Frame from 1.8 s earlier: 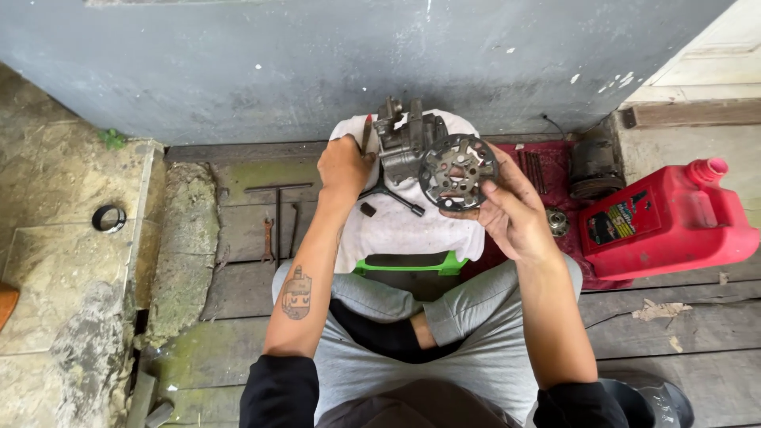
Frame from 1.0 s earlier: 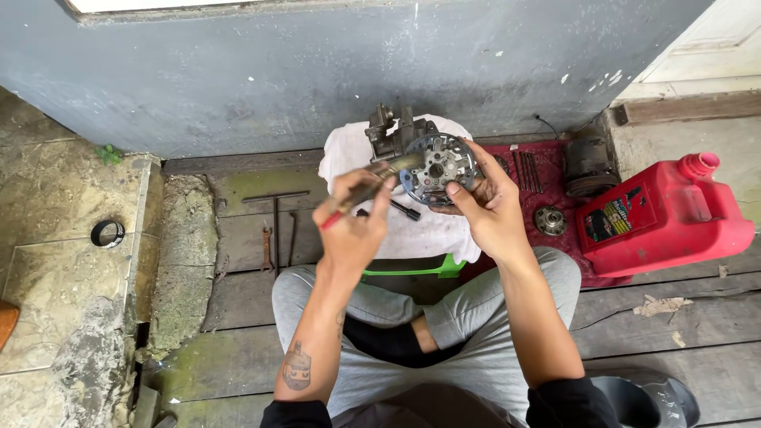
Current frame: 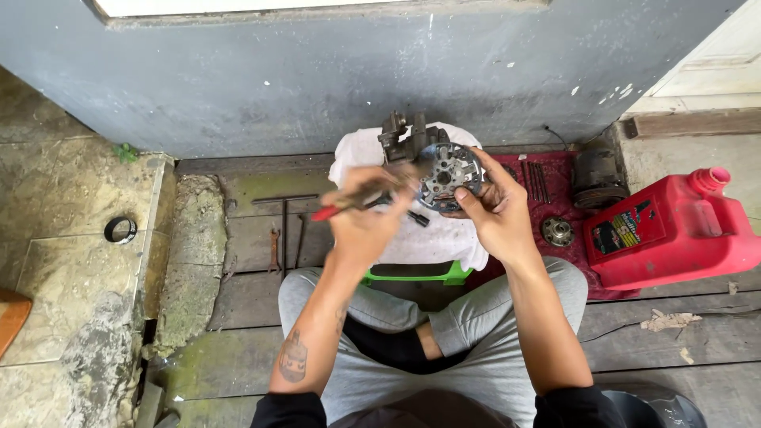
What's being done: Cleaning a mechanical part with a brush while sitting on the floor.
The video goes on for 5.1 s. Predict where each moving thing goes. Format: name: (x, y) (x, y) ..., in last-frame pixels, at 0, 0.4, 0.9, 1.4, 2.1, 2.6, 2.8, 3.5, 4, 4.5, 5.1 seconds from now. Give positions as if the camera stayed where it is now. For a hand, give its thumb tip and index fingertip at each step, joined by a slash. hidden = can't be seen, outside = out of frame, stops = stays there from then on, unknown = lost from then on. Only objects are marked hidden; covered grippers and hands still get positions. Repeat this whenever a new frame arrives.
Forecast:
round perforated metal plate: (447, 177) (443, 184) (442, 183) (453, 171) (448, 173) (450, 180) (453, 170) (445, 175) (442, 182) (436, 190) (438, 183)
paintbrush with red-tipped handle: (370, 195) (395, 196) (387, 195) (363, 194) (378, 187) (393, 189) (392, 183) (351, 176) (389, 179) (389, 184) (369, 176)
left hand: (421, 178)/(401, 177) (423, 180)/(417, 179) (432, 184)/(413, 185) (413, 181)/(397, 182) (408, 170)/(405, 172) (432, 181)/(417, 179) (428, 176)/(412, 173) (388, 152)/(377, 155) (424, 173)/(417, 168) (426, 191)/(417, 180) (418, 176)/(400, 167)
right hand: (457, 189)/(466, 142) (451, 195)/(457, 149) (447, 193)/(454, 147) (464, 181)/(476, 140) (457, 187)/(467, 141) (454, 192)/(462, 151) (437, 199)/(465, 139) (448, 193)/(462, 164) (447, 197)/(456, 165) (437, 204)/(444, 167) (447, 197)/(455, 164)

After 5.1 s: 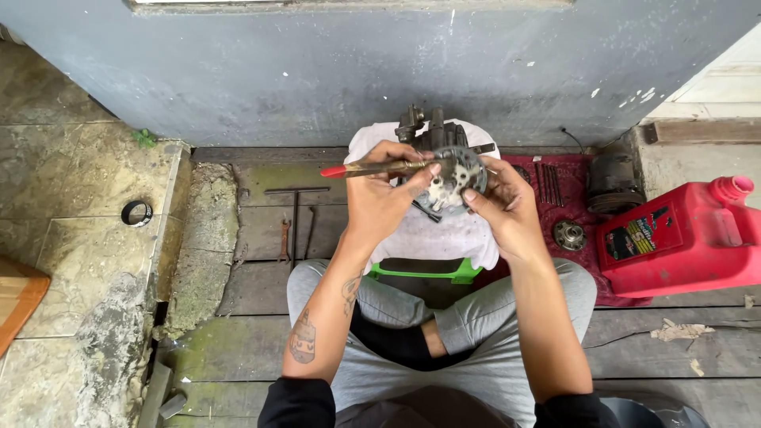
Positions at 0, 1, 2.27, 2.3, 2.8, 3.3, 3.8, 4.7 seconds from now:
round perforated metal plate: (454, 178) (457, 188) (466, 180) (467, 180) (472, 176) (466, 179) (461, 172) (462, 184)
paintbrush with red-tipped handle: (386, 168) (399, 194) (377, 183) (380, 189) (383, 181) (376, 172) (379, 185) (403, 195)
left hand: (436, 169)/(418, 160) (442, 187)/(436, 178) (426, 176)/(413, 172) (431, 179)/(413, 173) (419, 167)/(409, 166) (426, 185)/(413, 164) (435, 189)/(418, 179) (444, 180)/(434, 176)
right hand: (463, 193)/(473, 160) (449, 202)/(468, 154) (463, 191)/(480, 144) (463, 194)/(480, 145) (467, 189)/(491, 142) (455, 200)/(490, 144) (460, 194)/(482, 158) (462, 197)/(473, 151)

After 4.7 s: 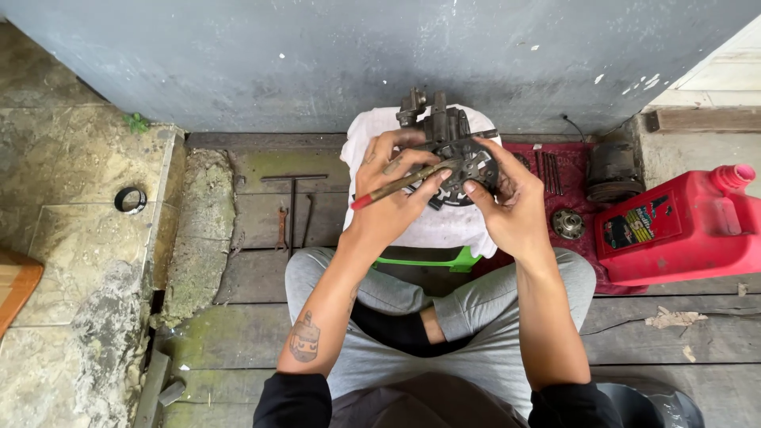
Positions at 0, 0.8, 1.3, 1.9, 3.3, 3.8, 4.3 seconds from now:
paintbrush with red-tipped handle: (404, 182) (372, 174) (369, 174) (377, 164) (372, 168) (393, 184) (374, 159)
left hand: (446, 167)/(436, 162) (408, 141)/(402, 141) (425, 155)/(410, 149) (422, 148)/(403, 146) (433, 163)/(406, 156) (446, 175)/(431, 167) (415, 142)/(404, 137)
right hand: (463, 184)/(476, 136) (466, 181)/(504, 137) (464, 183)/(498, 137) (458, 190)/(486, 142) (467, 184)/(490, 141) (461, 181)/(492, 132) (458, 194)/(483, 141)

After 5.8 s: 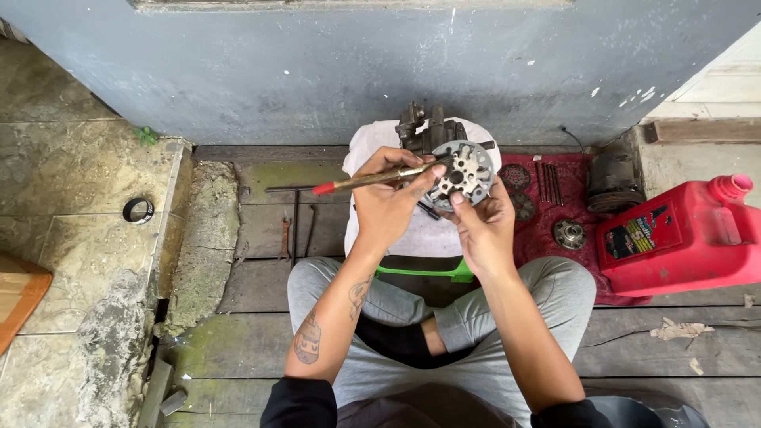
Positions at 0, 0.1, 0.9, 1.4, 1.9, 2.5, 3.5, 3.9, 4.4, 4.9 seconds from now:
paintbrush with red-tipped handle: (382, 177) (381, 182) (390, 179) (369, 165) (393, 182) (382, 178) (400, 184) (371, 176) (377, 175) (407, 194)
left hand: (445, 173)/(419, 169) (436, 165)/(416, 162) (436, 176)/(421, 165) (412, 156)/(398, 155) (438, 169)/(423, 167) (437, 170)/(413, 165) (441, 182)/(425, 178) (425, 170)/(403, 163) (431, 166)/(405, 161) (438, 181)/(438, 179)
right hand: (453, 197)/(471, 170) (452, 195)/(469, 170) (455, 195)/(476, 158) (460, 199)/(477, 157) (459, 200)/(470, 157) (464, 191)/(482, 153) (459, 198)/(469, 161) (465, 197)/(471, 155) (462, 195)/(490, 153) (465, 188)/(497, 147)

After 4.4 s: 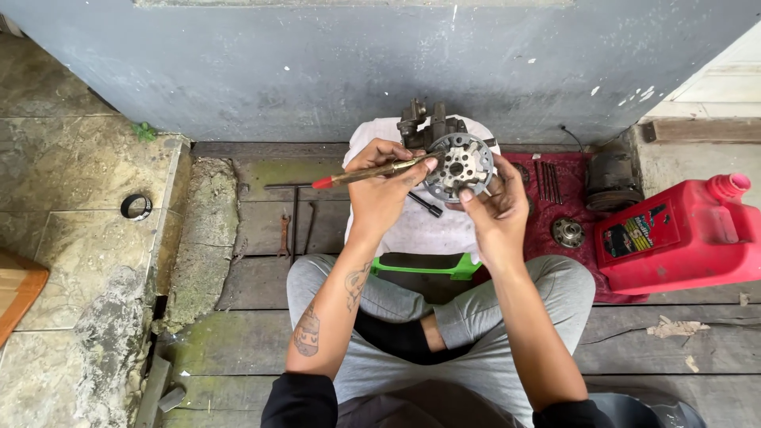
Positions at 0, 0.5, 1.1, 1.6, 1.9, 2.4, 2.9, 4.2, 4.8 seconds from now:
round perforated metal plate: (458, 168) (464, 168) (457, 178) (455, 185) (452, 193) (459, 179) (451, 188) (454, 193) (458, 189)
paintbrush with red-tipped handle: (378, 171) (408, 191) (399, 184) (398, 188) (371, 186) (391, 195) (357, 182) (392, 178) (375, 168)
left hand: (432, 163)/(407, 158) (440, 178)/(439, 176) (433, 169)/(431, 169) (441, 188)/(429, 182) (430, 191)/(411, 178) (444, 183)/(421, 182) (414, 170)/(395, 166) (443, 179)/(417, 153) (433, 176)/(402, 146)
right hand: (463, 192)/(492, 150) (466, 185)/(499, 144) (458, 193)/(482, 148) (460, 202)/(474, 156) (457, 209)/(467, 160) (451, 200)/(464, 171) (455, 201)/(467, 162) (459, 203)/(465, 161) (460, 197)/(472, 152)

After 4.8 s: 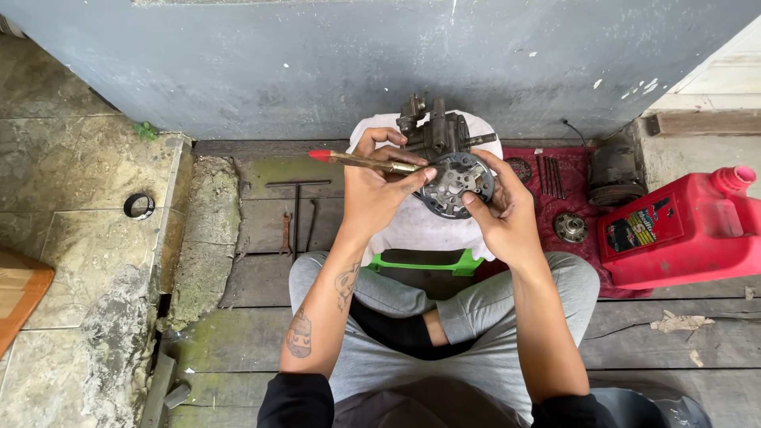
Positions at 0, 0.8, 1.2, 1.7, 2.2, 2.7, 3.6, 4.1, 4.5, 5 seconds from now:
round perforated metal plate: (458, 184) (461, 167) (468, 166) (464, 168) (460, 170) (460, 171) (463, 170) (468, 170) (466, 174) (457, 182)
paintbrush with red-tipped handle: (375, 164) (403, 189) (398, 187) (364, 176) (362, 178) (373, 177) (396, 187) (370, 173) (365, 169) (398, 177)
left hand: (433, 171)/(401, 142) (454, 187)/(431, 167) (441, 175)/(426, 168) (425, 172)/(398, 164) (422, 175)/(410, 164) (430, 178)/(422, 167) (443, 164)/(429, 166) (430, 161)/(413, 156) (435, 157)/(420, 157) (447, 165)/(431, 167)
right hand: (460, 192)/(472, 147) (461, 187)/(489, 151) (467, 184)/(500, 149) (469, 187)/(497, 149) (464, 189)/(491, 151) (465, 189)/(491, 152) (453, 198)/(491, 156) (473, 187)/(500, 151) (472, 189)/(496, 151) (460, 198)/(480, 157)

